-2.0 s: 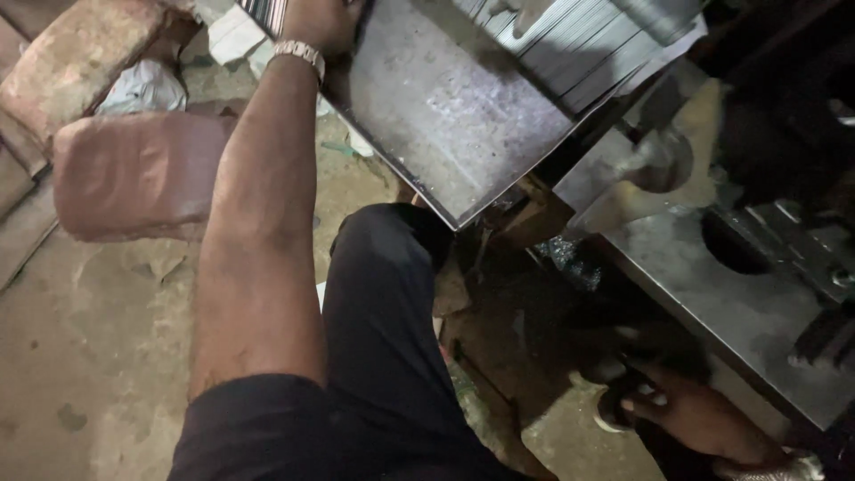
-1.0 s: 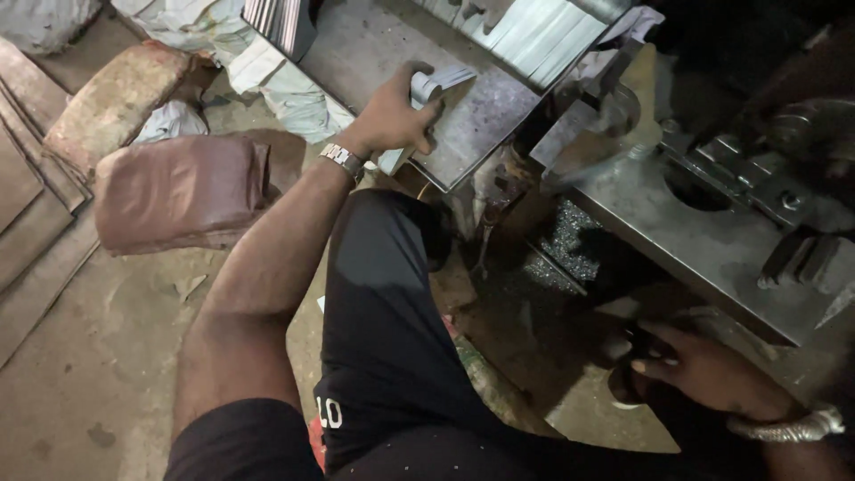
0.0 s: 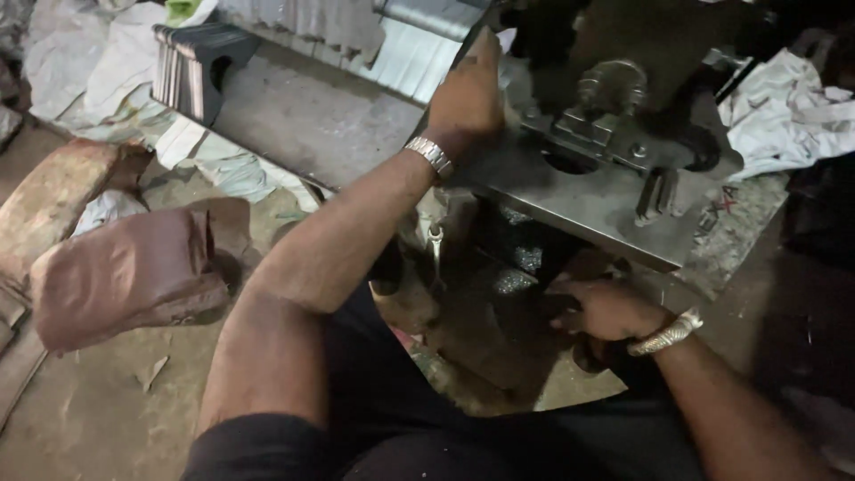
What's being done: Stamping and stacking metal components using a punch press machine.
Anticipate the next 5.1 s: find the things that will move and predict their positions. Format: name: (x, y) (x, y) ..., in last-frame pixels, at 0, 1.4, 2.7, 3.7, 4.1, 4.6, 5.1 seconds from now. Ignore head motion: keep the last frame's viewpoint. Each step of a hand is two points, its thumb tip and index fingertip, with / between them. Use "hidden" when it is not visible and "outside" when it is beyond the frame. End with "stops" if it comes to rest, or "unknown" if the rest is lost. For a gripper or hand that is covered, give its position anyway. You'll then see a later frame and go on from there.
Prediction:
stack of notched metal plates: (510, 73) (495, 84) stops
notched metal plate: hidden (545, 160) (576, 167) (582, 204) (580, 198) (589, 220) (605, 231)
left hand: (496, 91)/(487, 32) (553, 222)/(565, 201) (554, 236)/(572, 206) (487, 144)/(489, 104) (489, 140)/(497, 102) (483, 139)/(495, 106) (481, 131)/(493, 99)
right hand: (555, 325)/(550, 287) (562, 320)/(554, 287) (587, 220)/(592, 208) (601, 179)/(588, 196) (600, 172)/(581, 189) (589, 213)/(583, 221) (608, 226)/(602, 227)

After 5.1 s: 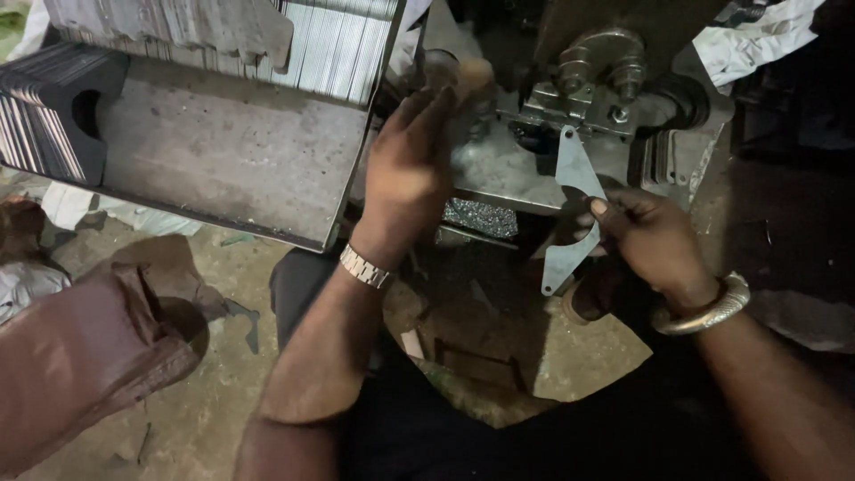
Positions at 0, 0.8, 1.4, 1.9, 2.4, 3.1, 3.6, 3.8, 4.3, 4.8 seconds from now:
notched metal plate: (590, 211) (731, 171) hidden hidden hidden hidden hidden hidden hidden hidden
notched metal plate: hidden (565, 158) (568, 165) (563, 153) (570, 189) (556, 176) (571, 174) (597, 213) (725, 119) hidden
notched metal plate: hidden hidden hidden hidden hidden hidden (549, 169) (557, 169) (558, 155) (565, 162)
left hand: (441, 133)/(448, 94) (538, 222)/(560, 188) (535, 222)/(559, 189) (546, 224)/(556, 197) (448, 149)/(443, 106) (455, 146)/(458, 111) (507, 239)/(517, 212) (511, 230)/(528, 193) (523, 224)/(539, 190) (532, 229)/(546, 196)
right hand: (595, 206)/(586, 206) (747, 149)/(759, 152) (733, 108)/(755, 95) (588, 205)/(573, 156) (567, 179)/(551, 192) (565, 150)/(545, 168) (575, 167)/(565, 186) (619, 196)/(614, 198) (769, 119)/(779, 110) (689, 137)/(695, 121)

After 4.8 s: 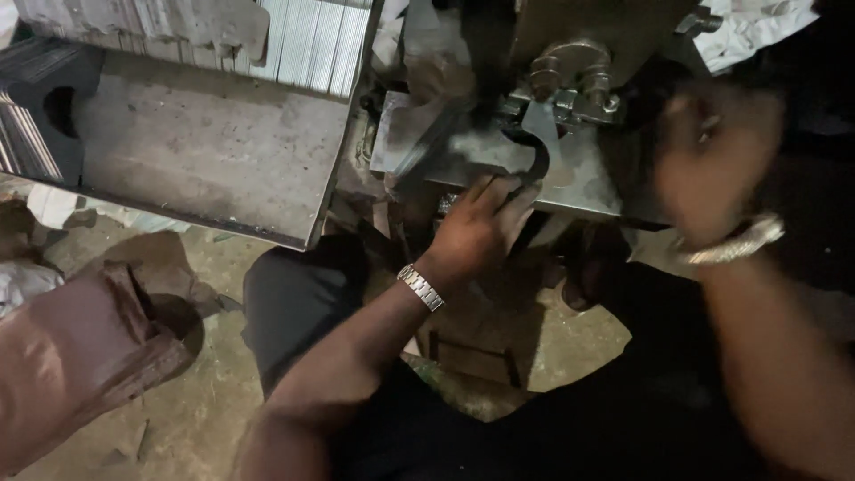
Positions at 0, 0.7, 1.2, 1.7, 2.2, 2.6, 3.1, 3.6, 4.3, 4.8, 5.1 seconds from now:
notched metal plate: (553, 150) (552, 177) (552, 161) (602, 183) (703, 123) hidden hidden hidden hidden hidden hidden
notched metal plate: hidden hidden hidden (545, 155) (551, 149) (551, 150) (514, 210) (541, 166) (550, 166) (655, 179) (723, 130)
notched metal plate: hidden hidden hidden hidden hidden hidden hidden hidden (519, 160) (549, 150) (552, 144)
left hand: (522, 218)/(535, 184) (435, 136)/(431, 94) (443, 123)/(448, 86) (509, 221)/(529, 189) (513, 217)/(538, 179) (520, 217)/(539, 179) (495, 216)/(494, 153) (430, 136)/(425, 94) (483, 223)/(492, 193) (521, 218)/(534, 178) (510, 220)/(536, 178)
right hand: (677, 121)/(683, 105) (553, 159)/(542, 177) (560, 135)/(548, 159) (618, 178)/(622, 179) (763, 120)/(768, 127) (721, 117)/(730, 87) (551, 230)/(543, 212) (553, 139)/(542, 161) (550, 140)/(547, 166) (671, 184)/(675, 192) (756, 112)/(775, 122)

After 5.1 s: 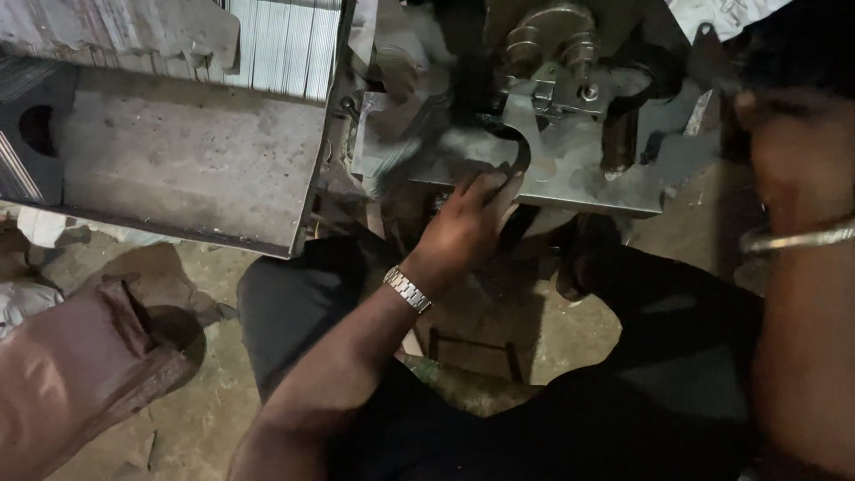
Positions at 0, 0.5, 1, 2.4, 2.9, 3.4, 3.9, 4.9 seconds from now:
notched metal plate: (533, 139) (534, 140) (511, 227) (665, 161) hidden hidden hidden hidden
notched metal plate: hidden hidden hidden (526, 144) (530, 133) (523, 141) (537, 173) (592, 178)
left hand: (495, 219)/(519, 175) (497, 221)/(518, 180) (483, 234)/(478, 178) (493, 226)/(505, 174) (496, 214)/(513, 172) (506, 215)/(513, 180) (385, 144)/(376, 99) (480, 222)/(506, 181)
right hand: (749, 93)/(769, 102) (721, 89)/(736, 66) (536, 238)/(522, 219) (681, 154)/(679, 165) (750, 58)/(754, 48) (569, 184)/(562, 140) (543, 160)/(525, 176) (602, 169)/(597, 181)

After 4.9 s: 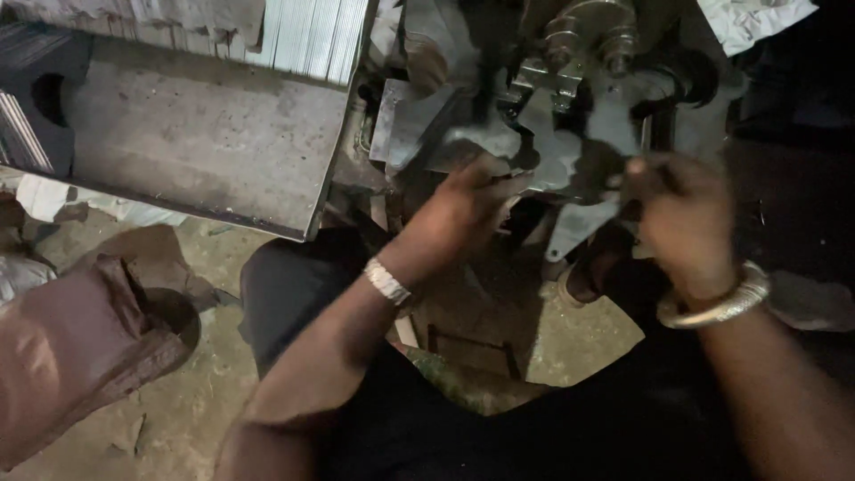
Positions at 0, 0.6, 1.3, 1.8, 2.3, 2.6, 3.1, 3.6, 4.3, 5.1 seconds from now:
notched metal plate: (548, 144) (553, 135) (521, 197) (539, 154) (544, 155) (610, 181) (724, 99) hidden hidden hidden
notched metal plate: hidden hidden hidden hidden (448, 111) (541, 146) (543, 139) (546, 143) (535, 164) (555, 189)
left hand: (500, 217)/(530, 176) (512, 212)/(540, 167) (518, 228)/(519, 184) (422, 133)/(412, 89) (452, 175)/(459, 139) (496, 220)/(523, 180) (513, 213)/(532, 172) (526, 210)/(534, 177) (417, 136)/(409, 96) (483, 217)/(502, 187)
right hand: (626, 167)/(619, 180) (774, 63)/(767, 50) (546, 230)/(529, 200) (549, 130)/(543, 153) (551, 130)/(544, 154) (641, 169)/(641, 169) (781, 86)/(780, 92) (638, 145)/(638, 114) (544, 139)/(526, 156) (572, 163)/(572, 172)

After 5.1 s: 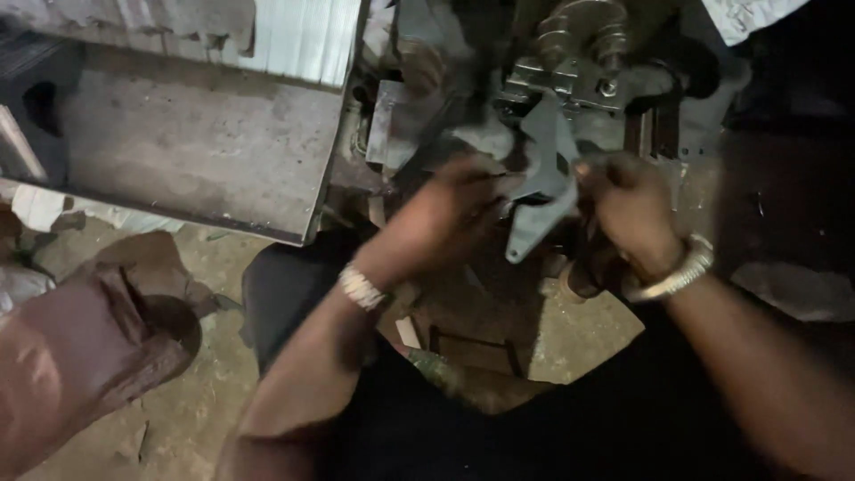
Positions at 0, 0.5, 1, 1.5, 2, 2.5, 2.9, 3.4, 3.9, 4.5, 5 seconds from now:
notched metal plate: (566, 187) (749, 104) hidden hidden hidden hidden hidden hidden hidden hidden hidden
notched metal plate: (542, 150) (555, 136) (566, 143) (573, 185) (551, 201) (560, 148) (562, 147) (572, 169) (749, 106) hidden hidden
notched metal plate: hidden hidden hidden hidden hidden hidden hidden (550, 145) (554, 140) (553, 137) (506, 222)
left hand: (497, 215)/(516, 185) (530, 216)/(541, 184) (533, 223)/(558, 174) (542, 257)/(554, 214) (494, 174)/(476, 104) (441, 120)/(438, 77) (443, 122)/(451, 78) (513, 219)/(531, 183) (526, 212)/(538, 170) (519, 211)/(541, 170) (490, 201)/(490, 167)
right hand: (584, 161)/(584, 170) (797, 95)/(808, 85) (818, 69)/(784, 65) (730, 106)/(732, 99) (560, 189)/(546, 180) (565, 114)/(546, 135) (565, 118)/(546, 133) (580, 146)/(566, 157) (781, 112)/(796, 110) (769, 92)/(788, 83) (546, 229)/(536, 212)

